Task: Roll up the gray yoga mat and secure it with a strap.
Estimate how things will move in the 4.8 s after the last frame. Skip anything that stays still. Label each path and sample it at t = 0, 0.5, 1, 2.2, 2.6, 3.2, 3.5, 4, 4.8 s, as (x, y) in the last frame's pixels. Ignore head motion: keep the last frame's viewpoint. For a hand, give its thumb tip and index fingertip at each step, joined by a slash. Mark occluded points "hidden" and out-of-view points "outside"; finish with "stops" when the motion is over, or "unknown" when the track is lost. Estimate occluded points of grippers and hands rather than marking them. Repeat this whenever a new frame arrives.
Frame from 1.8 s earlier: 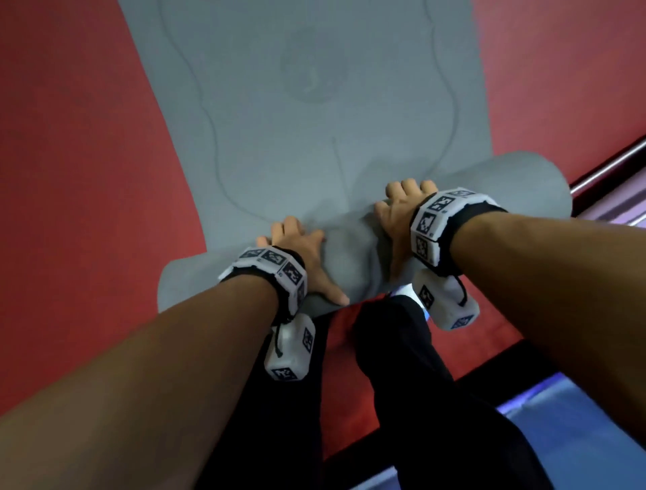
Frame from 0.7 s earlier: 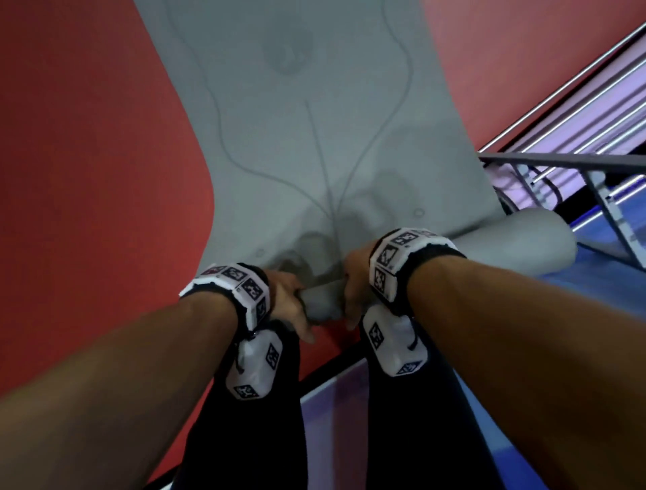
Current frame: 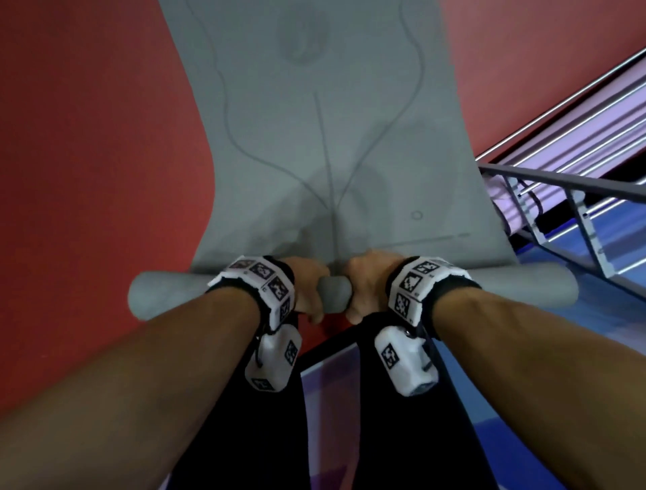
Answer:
gray yoga mat: (335, 253) (330, 234) (315, 197) (303, 177) (305, 175) (319, 195) (321, 202) (312, 189) (315, 176)
left hand: (316, 313)/(319, 295) (322, 318)/(332, 261) (313, 270)/(308, 228) (299, 229)/(296, 188) (294, 215)/(293, 189) (313, 223)/(312, 199) (315, 232)/(314, 195) (308, 207)/(308, 188) (309, 206)/(307, 175)
right hand: (350, 323)/(346, 296) (345, 305)/(348, 286) (326, 257)/(324, 232) (323, 223)/(312, 194) (324, 215)/(316, 170) (329, 222)/(323, 186) (330, 223)/(328, 198) (320, 216)/(311, 173) (325, 198)/(314, 182)

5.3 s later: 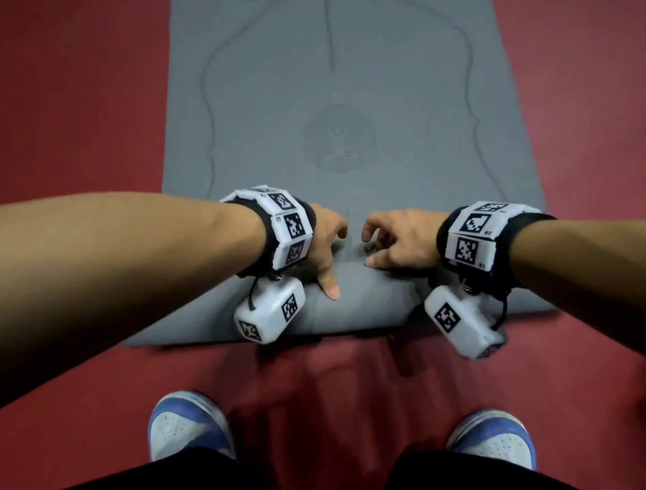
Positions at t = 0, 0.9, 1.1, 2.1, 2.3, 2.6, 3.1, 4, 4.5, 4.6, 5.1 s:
gray yoga mat: (353, 273) (361, 213) (366, 203) (326, 255) (328, 226) (355, 210) (347, 218) (358, 207) (341, 187) (341, 209) (345, 256)
left hand: (340, 301)/(340, 245) (345, 266)/(353, 197) (344, 250)/(346, 196) (317, 245)/(316, 223) (326, 194)/(327, 180) (332, 249)/(335, 208) (320, 264)/(345, 220) (328, 261)/(329, 196) (330, 235)/(338, 165) (327, 256)/(338, 206) (323, 261)/(326, 237)
right hand: (362, 271)/(363, 244) (361, 201)/(382, 187) (393, 261)/(380, 188) (359, 306)/(331, 237) (346, 244)/(335, 172) (356, 176)/(372, 183) (370, 256)/(356, 199) (378, 172)/(380, 169) (353, 225)/(344, 184) (358, 239)/(350, 219) (346, 202)/(333, 186)

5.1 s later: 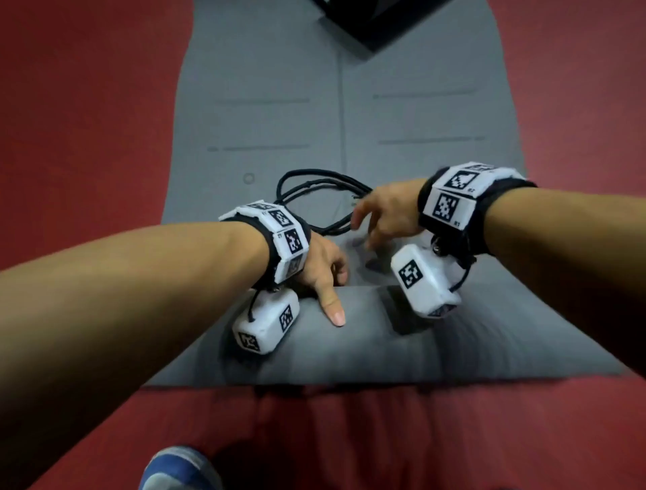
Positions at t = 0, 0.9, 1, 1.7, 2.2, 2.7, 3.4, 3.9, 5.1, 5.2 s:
gray yoga mat: (363, 313) (402, 301) (404, 303) (391, 264) (362, 220) (362, 215) (355, 249) (354, 223) (369, 234) (368, 262)
black loop strap: (321, 197) (381, 180) (382, 180) (389, 187) (381, 339) (336, 378) stops
black loop strap: (324, 200) (383, 184) (384, 182) (388, 191) (387, 321) (387, 448) stops
left hand: (342, 319)/(343, 289) (371, 284)/(375, 276) (380, 291)/(373, 283) (356, 313)/(361, 235) (343, 277)/(324, 199) (323, 269)/(324, 200) (321, 234)/(322, 200) (377, 214)/(348, 193) (336, 271)/(348, 215) (327, 303)/(346, 273)
right hand: (367, 255)/(352, 235) (419, 205)/(421, 205) (425, 198)/(423, 203) (449, 177)/(452, 184) (406, 286)/(406, 292) (396, 261)/(399, 172) (395, 238)/(389, 212) (361, 267)/(358, 190) (393, 279)/(386, 210) (401, 304)/(386, 247)

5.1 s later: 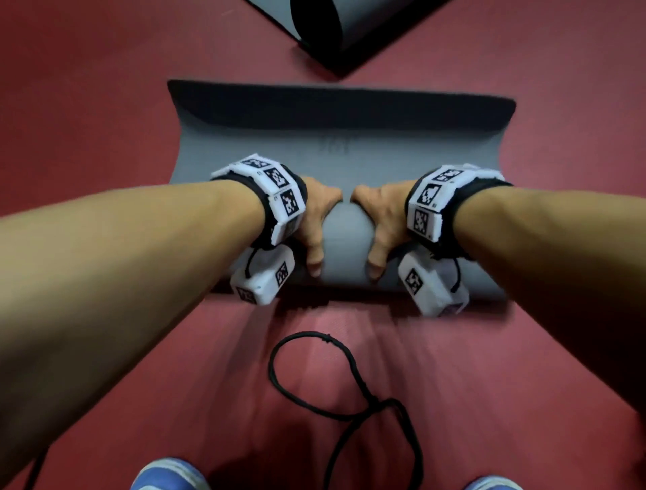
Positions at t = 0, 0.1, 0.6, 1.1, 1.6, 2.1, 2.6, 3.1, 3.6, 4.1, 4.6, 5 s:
gray yoga mat: (346, 237) (345, 263) (341, 243) (361, 193) (356, 182) (355, 191) (347, 169) (359, 168) (388, 199) (382, 191) (413, 253) (461, 264)
black loop strap: (321, 376) (321, 376) (321, 376) (321, 376) (321, 376) (316, 377) (376, 287) (582, 232) (576, 190) (596, 204) (590, 225) (578, 256)
left hand: (316, 273)/(327, 222) (308, 302)/(327, 276) (328, 187)/(316, 184) (366, 177)/(344, 159) (336, 215)/(354, 144) (336, 212)/(343, 164) (378, 212)/(379, 150) (537, 236)/(517, 165) (555, 293)/(528, 209) (564, 280)/(564, 162) (559, 265)/(546, 198) (517, 298)/(552, 212)
right hand: (369, 278)/(361, 216) (377, 299)/(363, 250) (378, 209)/(367, 205) (373, 156)/(388, 154) (355, 204)/(369, 200) (329, 353)/(335, 330) (375, 242)/(384, 247) (605, 235)/(593, 242) (565, 209)/(551, 216) (584, 214)/(560, 197) (553, 243)/(591, 270) (548, 299)/(576, 316)

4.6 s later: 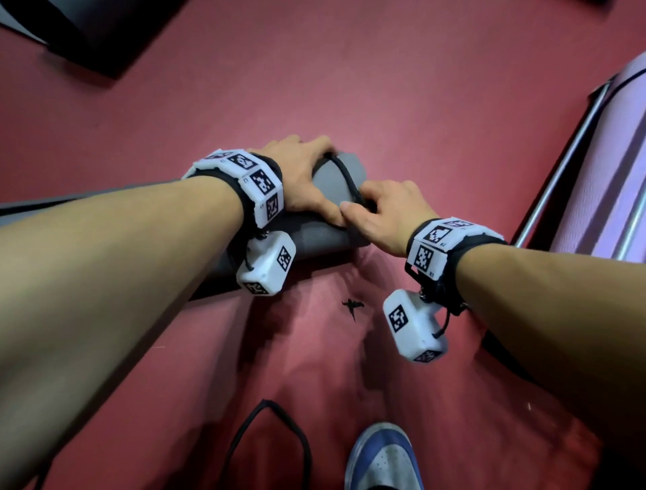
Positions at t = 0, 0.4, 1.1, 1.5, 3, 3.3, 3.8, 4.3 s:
gray yoga mat: (222, 258) (273, 251) (61, 261) (222, 235) (127, 300) (95, 289) (60, 300) (54, 279)
black loop strap: (346, 180) (352, 211) (302, 123) (273, 189) (200, 224) (203, 257) (209, 310) (215, 360)
black loop strap: (266, 447) (266, 447) (266, 447) (266, 447) (69, 344) (67, 305) (12, 304) outside
left hand: (350, 221)/(333, 158) (326, 266)/(339, 170) (296, 178)/(262, 30) (281, 227)/(283, 140) (22, 336)/(18, 215) outside outside outside
right hand: (339, 202)/(375, 216) (361, 253)/(383, 261) (243, 227)/(258, 220) (283, 214)/(301, 230) (14, 277)/(26, 273) (66, 219)/(80, 215) outside/(10, 223) outside

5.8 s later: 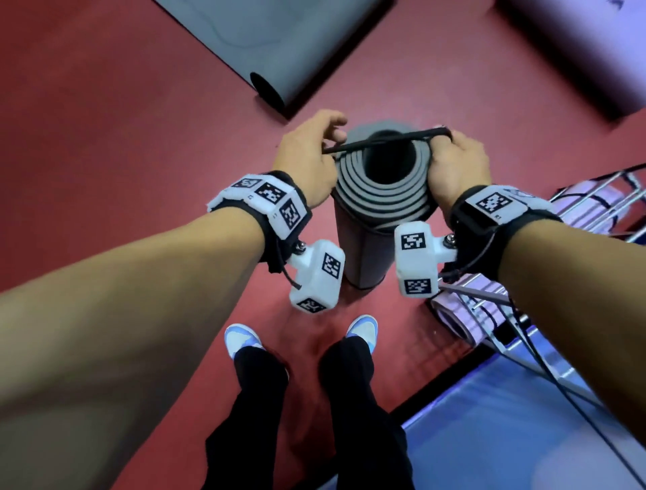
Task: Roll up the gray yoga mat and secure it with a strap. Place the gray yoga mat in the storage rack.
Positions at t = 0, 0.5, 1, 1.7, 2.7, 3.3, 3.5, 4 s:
gray yoga mat: (378, 207) (380, 228) (392, 262) (409, 322) (468, 325) (437, 310) (459, 321) (363, 378)
black loop strap: (361, 287) hidden hidden hidden hidden hidden hidden (432, 318)
black loop strap: (389, 139) (432, 190) hidden hidden hidden hidden hidden (335, 414)
left hand: (320, 161)/(344, 125) (341, 196)/(344, 190) (339, 240)/(345, 233) (369, 283)/(374, 289) (510, 304)/(467, 271) (523, 239)/(492, 279) (522, 238)/(494, 280) (403, 351)/(359, 331)
right hand: (431, 135)/(412, 150) (425, 205)/(426, 217) (430, 263)/(421, 260) (406, 378)/(413, 378) (576, 278)/(594, 266) (471, 278)/(495, 256) (497, 295)/(514, 291) (409, 385)/(369, 400)

